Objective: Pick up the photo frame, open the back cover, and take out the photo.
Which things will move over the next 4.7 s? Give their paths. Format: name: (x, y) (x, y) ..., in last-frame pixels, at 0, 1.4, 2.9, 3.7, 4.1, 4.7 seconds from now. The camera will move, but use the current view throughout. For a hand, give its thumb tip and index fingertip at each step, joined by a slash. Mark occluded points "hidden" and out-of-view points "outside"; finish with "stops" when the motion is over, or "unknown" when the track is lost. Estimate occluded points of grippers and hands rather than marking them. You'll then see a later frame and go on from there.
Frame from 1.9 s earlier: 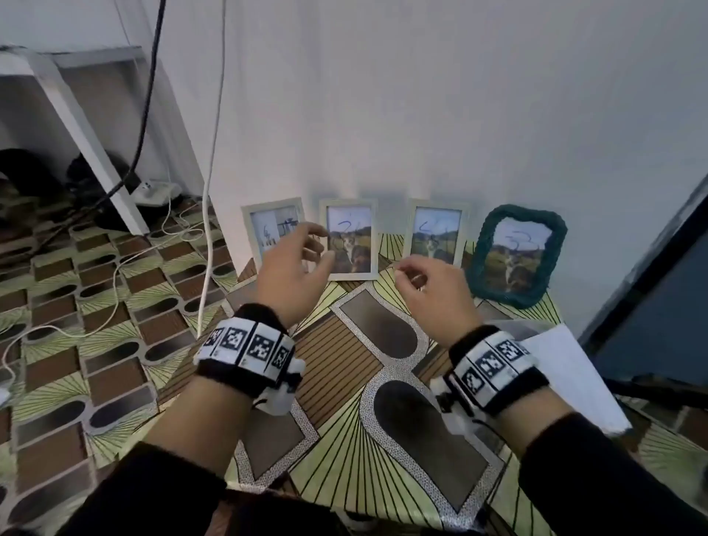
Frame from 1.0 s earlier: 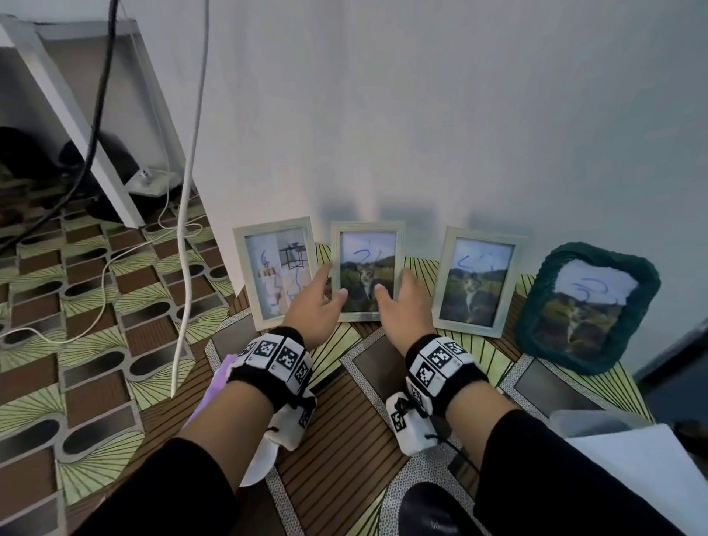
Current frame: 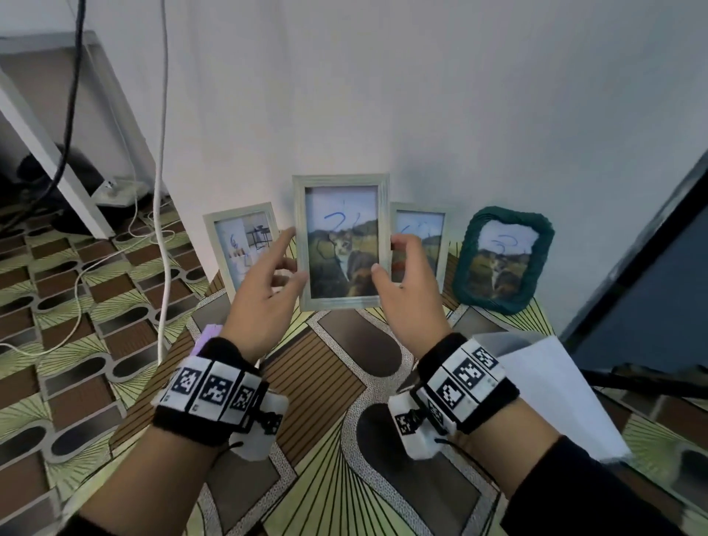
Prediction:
light wooden photo frame: (342, 241) (375, 397) (352, 418) (349, 414) stops
cat photo marked 2: (342, 241) (373, 395) hidden hidden hidden hidden
left hand: (302, 266)/(294, 223) (340, 425)/(348, 403) (313, 403)/(318, 402) (325, 400)/(317, 371) (311, 395)/(314, 377) (319, 448)/(325, 414)
right hand: (376, 261)/(383, 240) (404, 387)/(401, 361) (370, 422)/(367, 406) (374, 393)/(385, 386) (387, 385)/(387, 390) (368, 366)/(351, 340)

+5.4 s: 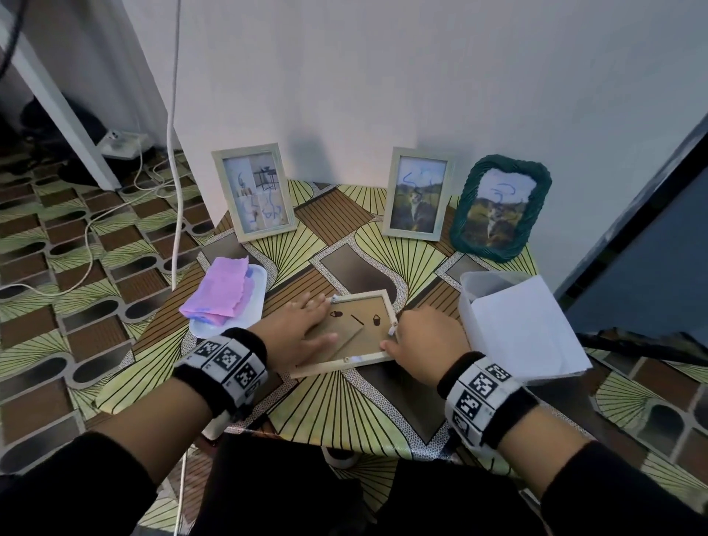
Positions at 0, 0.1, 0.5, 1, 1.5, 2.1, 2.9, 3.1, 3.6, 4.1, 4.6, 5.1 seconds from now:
light wooden photo frame: (345, 333) (346, 332) (345, 331) (346, 331) (345, 333) (345, 333) (346, 333) (344, 336) (363, 331) (369, 332) stops
brown back cover with stand: (347, 332) (349, 331) (346, 331) (346, 331) (345, 332) (345, 333) (346, 333) (344, 336) (363, 331) (371, 331) stops
left hand: (334, 335)/(329, 295) (337, 334)/(333, 293) (304, 328)/(302, 309) (301, 318)/(288, 323) (295, 316)/(295, 300) (299, 318)/(296, 301) (309, 311)/(302, 289) (307, 310)/(301, 296) (326, 359)/(326, 358) (359, 335)/(366, 314) (360, 339)/(387, 319) (364, 330)/(388, 311)
right hand: (380, 337)/(399, 336) (380, 337)/(399, 333) (385, 315)/(390, 311) (389, 311)/(393, 312) (381, 342)/(399, 336) (381, 340)/(409, 335) (382, 354)/(398, 335) (394, 359)/(402, 339) (399, 321)/(399, 299) (398, 341)/(391, 316) (402, 345)/(395, 304) (403, 345)/(394, 305)

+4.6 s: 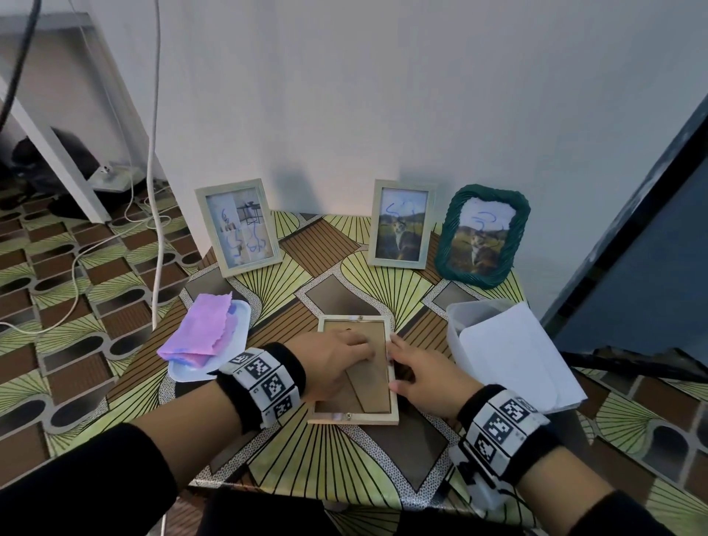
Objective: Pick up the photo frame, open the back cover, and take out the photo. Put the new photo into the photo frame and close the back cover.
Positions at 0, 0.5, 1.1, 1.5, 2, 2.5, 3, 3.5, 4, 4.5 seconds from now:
brown back cover with stand: (358, 370) (359, 373) (358, 373) (352, 344) (264, 369) (277, 379) (286, 404) stops
cat photo marked 2: hidden hidden hidden (348, 392) (348, 392) (348, 392) (347, 382) (351, 371) stops
left hand: (345, 376)/(373, 353) (349, 368)/(373, 346) (353, 361)/(361, 334) (345, 319)/(356, 301) (267, 351)/(285, 328) (272, 393)/(304, 346) (347, 368)/(345, 331) (356, 390)/(341, 332) (356, 389)/(338, 329) (359, 383)/(340, 327)
right hand: (389, 382)/(381, 337) (390, 381)/(380, 338) (391, 380)/(379, 340) (394, 380)/(377, 346) (381, 371)/(377, 335) (389, 376)/(377, 347) (371, 344)/(369, 321) (359, 366)/(378, 328) stops

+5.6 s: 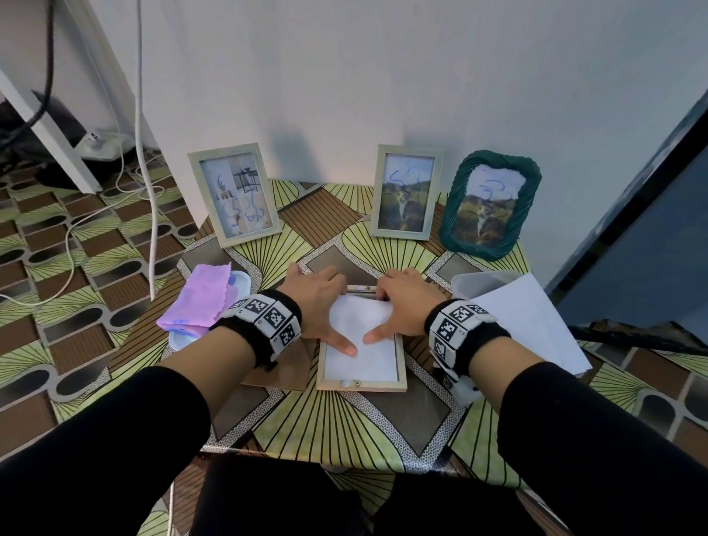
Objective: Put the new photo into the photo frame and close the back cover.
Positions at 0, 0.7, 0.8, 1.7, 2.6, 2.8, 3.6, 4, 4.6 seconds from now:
cat photo marked 2: (362, 337) (362, 331) (362, 331) (401, 283) (449, 338) (459, 343) (442, 329) stops
white-backed photo sheet: hidden hidden hidden hidden hidden hidden (518, 324) (532, 309) (498, 229)
left hand: (362, 353)/(339, 299) (357, 351)/(343, 290) (357, 351)/(342, 290) (372, 279)/(370, 223) (421, 300)/(431, 294) (456, 291)/(441, 266) (467, 324)/(449, 280) (468, 324)/(450, 279) (443, 276)/(430, 239)
right hand: (364, 341)/(382, 306) (364, 340)/(374, 281) (367, 339)/(373, 271) (477, 329)/(468, 317) (450, 339)/(452, 327) (478, 316)/(477, 303) (539, 308)/(544, 319) (561, 285)/(566, 294) (549, 221)/(548, 229)

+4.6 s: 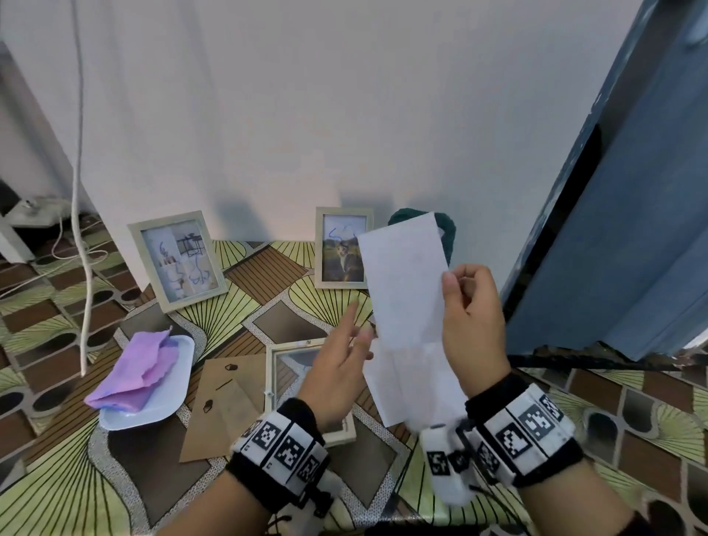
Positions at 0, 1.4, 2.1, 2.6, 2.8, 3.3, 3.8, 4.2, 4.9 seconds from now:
brown back cover with stand: (225, 406) (225, 406) (194, 428) (164, 483) (158, 488) (170, 518) (110, 454) (254, 414) (270, 401)
white-backed photo sheet: (406, 281) (262, 409) (260, 425) (261, 441) stops
left hand: (368, 325)/(358, 292) (277, 425)/(273, 368) (242, 436)/(232, 381) (230, 485)/(231, 426) (227, 490)/(228, 429) outside/(225, 466) (203, 421)/(212, 384) (285, 420)/(316, 376) (297, 425)/(314, 382)
right hand: (448, 271)/(448, 277) (304, 403)/(313, 369) (302, 415)/(288, 382) (307, 407)/(326, 355) (325, 418)/(334, 365) (327, 422)/(333, 390) (325, 426)/(333, 390) (347, 405)/(332, 370) (340, 403)/(329, 377)

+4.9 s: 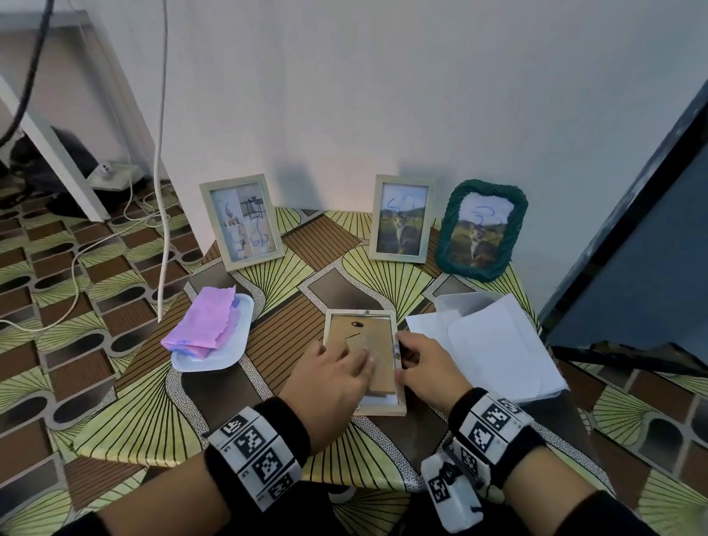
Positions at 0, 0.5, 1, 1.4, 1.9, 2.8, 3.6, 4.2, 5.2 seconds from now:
left hand: (353, 387)/(370, 348) (358, 392)/(377, 350) (365, 393)/(379, 358) (361, 387)/(383, 354) (330, 349)/(334, 330) (327, 349)/(333, 338) (325, 353)/(315, 343) (334, 364)/(342, 341) (335, 406)/(354, 400)
right hand: (394, 372)/(383, 346) (394, 368)/(388, 335) (386, 358)/(386, 348) (382, 363)/(392, 335) (381, 360)/(381, 343) (355, 375)/(361, 334) (372, 358)/(381, 325) (378, 376)/(394, 371) (376, 381)/(380, 359)

